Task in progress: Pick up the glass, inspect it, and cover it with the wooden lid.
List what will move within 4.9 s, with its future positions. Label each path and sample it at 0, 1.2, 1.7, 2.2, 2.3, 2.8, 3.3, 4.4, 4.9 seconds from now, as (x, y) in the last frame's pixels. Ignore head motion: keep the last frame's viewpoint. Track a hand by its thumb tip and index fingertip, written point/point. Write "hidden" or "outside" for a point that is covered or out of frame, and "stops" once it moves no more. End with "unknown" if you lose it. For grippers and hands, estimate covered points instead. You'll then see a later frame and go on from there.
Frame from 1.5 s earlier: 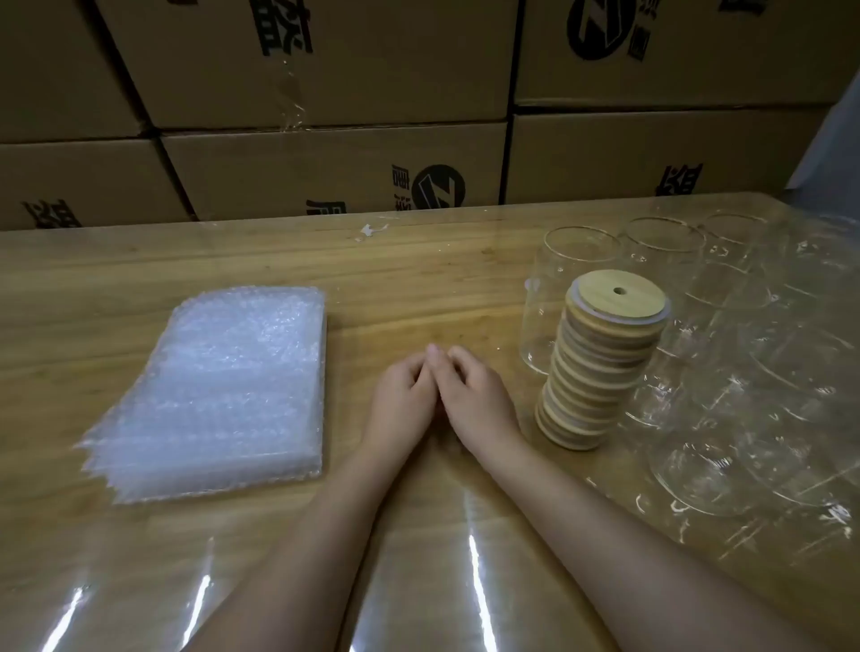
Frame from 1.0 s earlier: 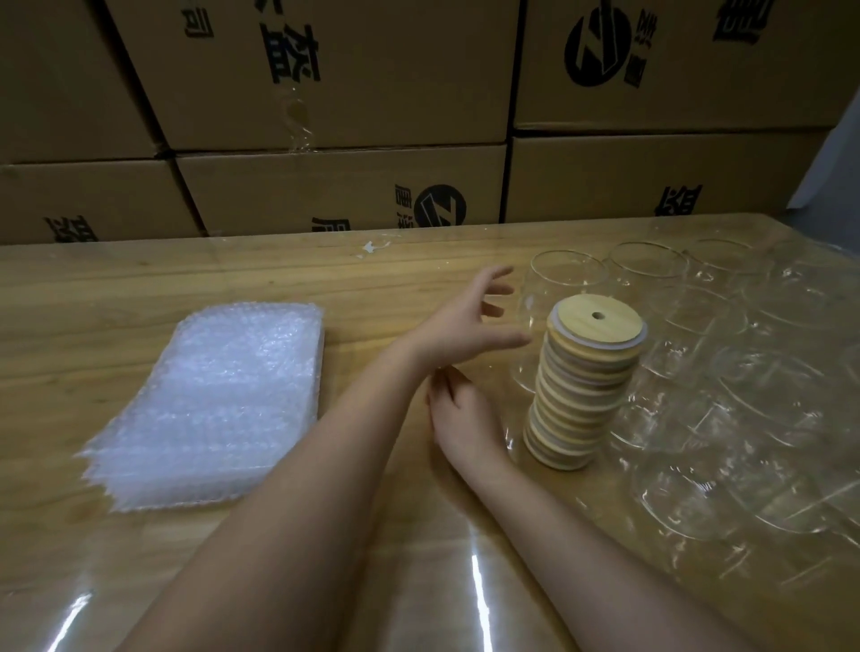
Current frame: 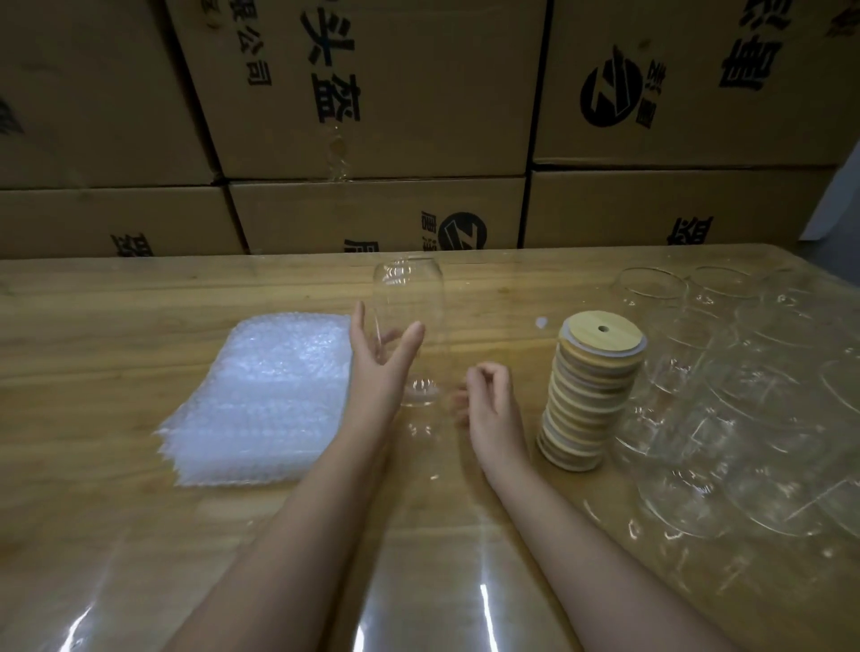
clear drinking glass: (410, 331) (444, 364) (432, 374) (420, 368) (427, 374) (433, 375) (435, 371) (448, 385) (425, 357)
left hand: (426, 325)/(365, 296) (447, 358)/(449, 315) (447, 348)/(410, 303) (407, 339)/(402, 326) (416, 343)/(406, 321) (422, 347)/(402, 314) (410, 331)/(406, 302) (446, 350)/(427, 322) (423, 349)/(379, 299)
right hand: (465, 373)/(462, 374) (466, 353)/(474, 319) (430, 383)/(471, 325) (413, 399)/(394, 365) (420, 386)/(413, 342) (439, 352)/(459, 311) (420, 384)/(471, 323) (471, 336)/(478, 307) (454, 363)/(415, 381)

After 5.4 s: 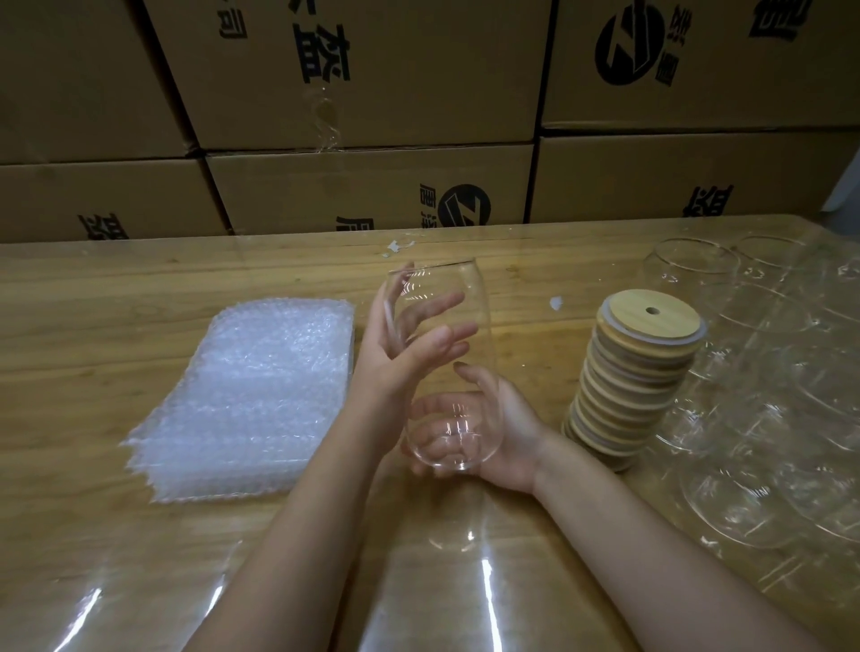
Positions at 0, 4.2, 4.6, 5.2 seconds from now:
clear drinking glass: (445, 363) (448, 363) (430, 346) (433, 353)
right hand: (444, 370)/(406, 420) (438, 352)/(418, 333) (437, 278)/(424, 267) (426, 298)/(411, 288)

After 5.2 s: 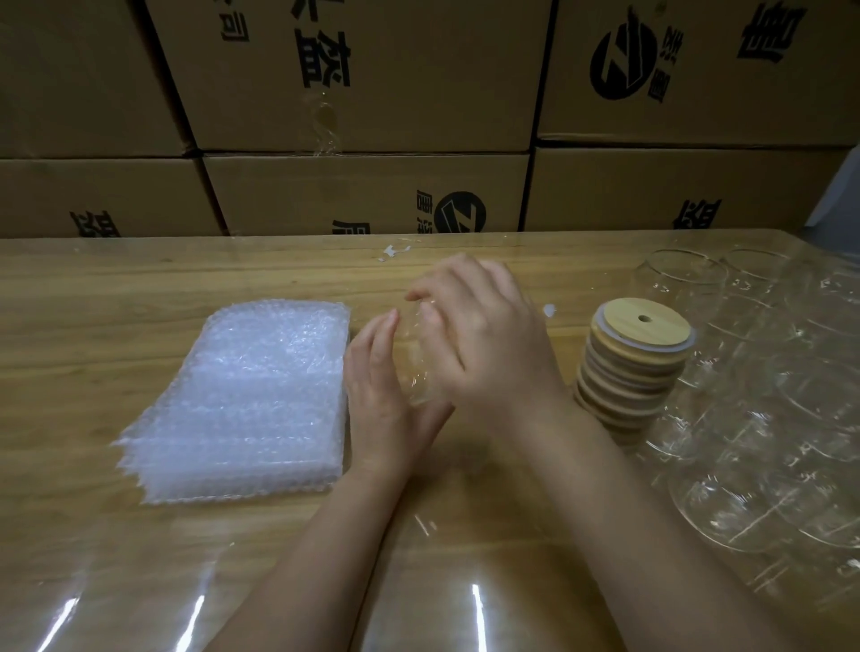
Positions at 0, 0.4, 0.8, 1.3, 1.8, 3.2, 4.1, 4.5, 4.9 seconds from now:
clear drinking glass: (430, 356) (431, 347) (412, 336) (397, 323) (456, 345) (456, 365) stops
round wooden lid: (645, 321) (645, 321) (645, 321) (645, 321) (635, 324) (462, 299) stops
left hand: (455, 364)/(399, 315) (471, 388)/(417, 322) (453, 374)/(389, 308) (443, 362)/(364, 300) (492, 402)/(440, 322) (484, 389)/(441, 327) (474, 312)/(451, 264) (484, 320)/(474, 290) (483, 323)/(479, 295)
right hand: (425, 302)/(410, 292) (442, 300)/(421, 271) (457, 310)/(413, 312) (448, 339)/(443, 371) (582, 355)/(576, 281) (443, 309)/(457, 293) (433, 364)/(486, 296) (431, 365)/(488, 300) (464, 336)/(480, 299)

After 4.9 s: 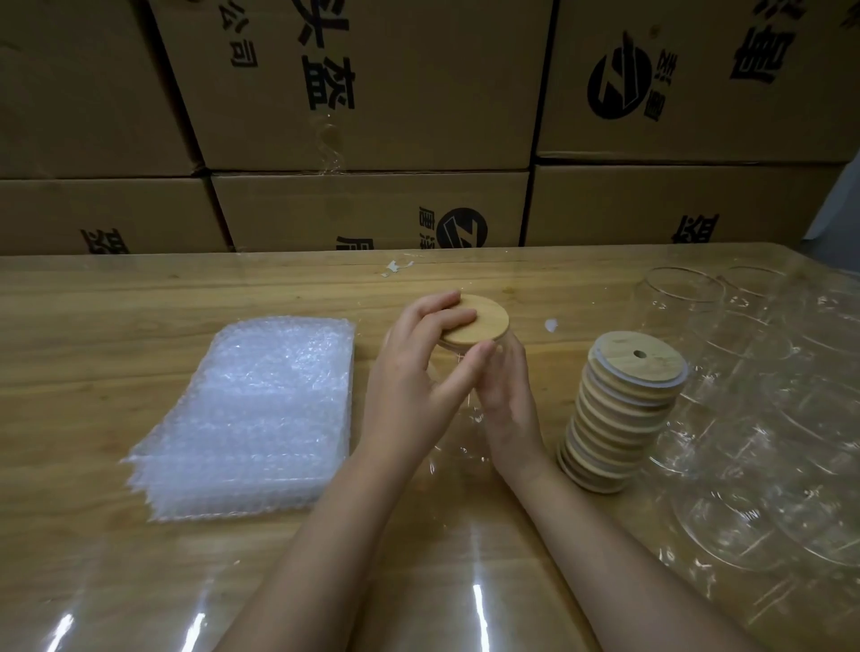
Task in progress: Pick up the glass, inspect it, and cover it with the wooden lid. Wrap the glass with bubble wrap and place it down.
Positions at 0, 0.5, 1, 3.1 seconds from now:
bubble wrap pouch: (262, 410) (262, 410) (255, 408) (407, 265)
left hand: (486, 342)/(482, 314) (350, 385)/(310, 380) (293, 391)/(296, 392) (271, 300)/(288, 277)
right hand: (468, 354)/(483, 316) (475, 364)/(486, 316) (473, 363)/(483, 319) (573, 217)/(540, 210)

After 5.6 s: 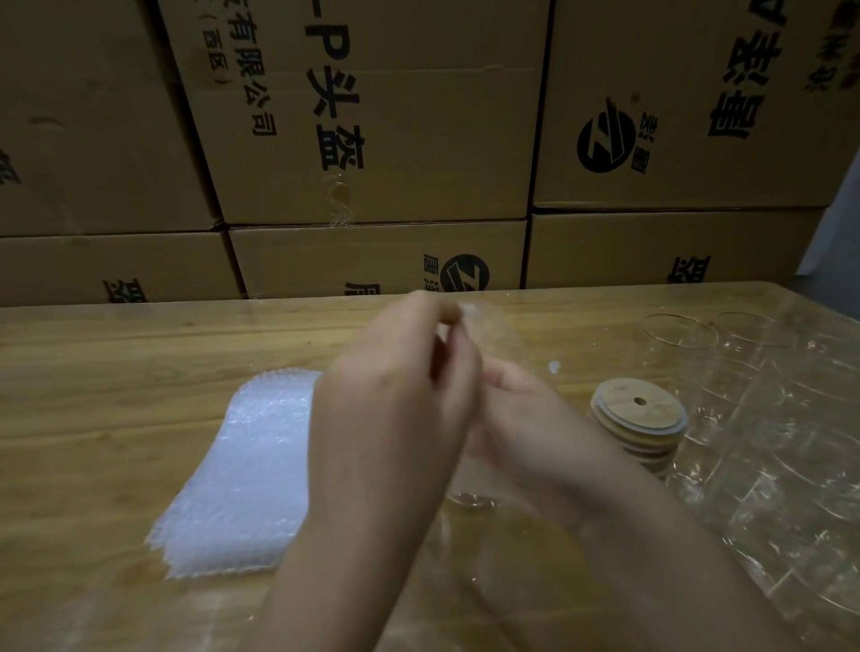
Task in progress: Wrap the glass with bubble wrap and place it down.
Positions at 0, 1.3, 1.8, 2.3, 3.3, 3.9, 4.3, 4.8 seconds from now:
clear drinking glass: (472, 470) (472, 434) (483, 378) (462, 292) (473, 432) (486, 448) (482, 446) (456, 447)
round wooden lid: hidden (475, 370) (502, 324) (589, 258) (473, 366) (493, 379) (497, 380) (461, 385)
bubble wrap pouch: (484, 376) (393, 375) (393, 378) (417, 406) (470, 432) (481, 435) (469, 423) (447, 420)
left hand: (454, 326)/(458, 324) (333, 333)/(353, 319) (354, 363)/(356, 314) (374, 366)/(386, 337) (417, 360)/(446, 326) (472, 410)/(440, 389) (391, 375)/(408, 374) (364, 328)/(364, 325)
right hand: (429, 376)/(393, 362) (446, 378)/(466, 361) (452, 372)/(504, 325) (541, 271)/(581, 252) (446, 425)/(461, 362) (486, 359)/(495, 345) (530, 324)/(520, 363) (528, 346)/(493, 336)

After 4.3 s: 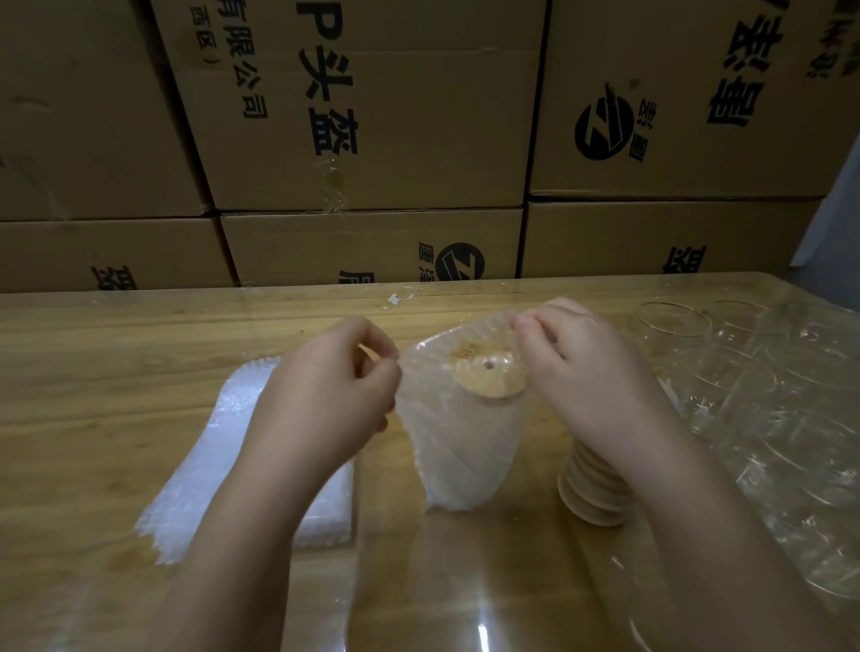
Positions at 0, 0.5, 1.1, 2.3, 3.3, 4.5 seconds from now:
clear drinking glass: (473, 433) (448, 434) (439, 431) (437, 427) (416, 403) (328, 316)
round wooden lid: (489, 367) (453, 372) (434, 371) (432, 368) (409, 336) (320, 272)
bubble wrap pouch: (461, 410) (438, 407) (437, 410) (435, 406) (428, 385) (330, 301)
left hand: (382, 361)/(400, 360) (355, 313)/(355, 311) (380, 372)/(381, 371) (345, 343)/(350, 343) (447, 418)/(410, 346) (350, 318)/(306, 279)
right hand: (523, 311)/(513, 350) (521, 333)/(487, 322) (505, 333)/(500, 340) (504, 341)/(509, 344) (504, 420)/(491, 411) (485, 427)/(472, 437)

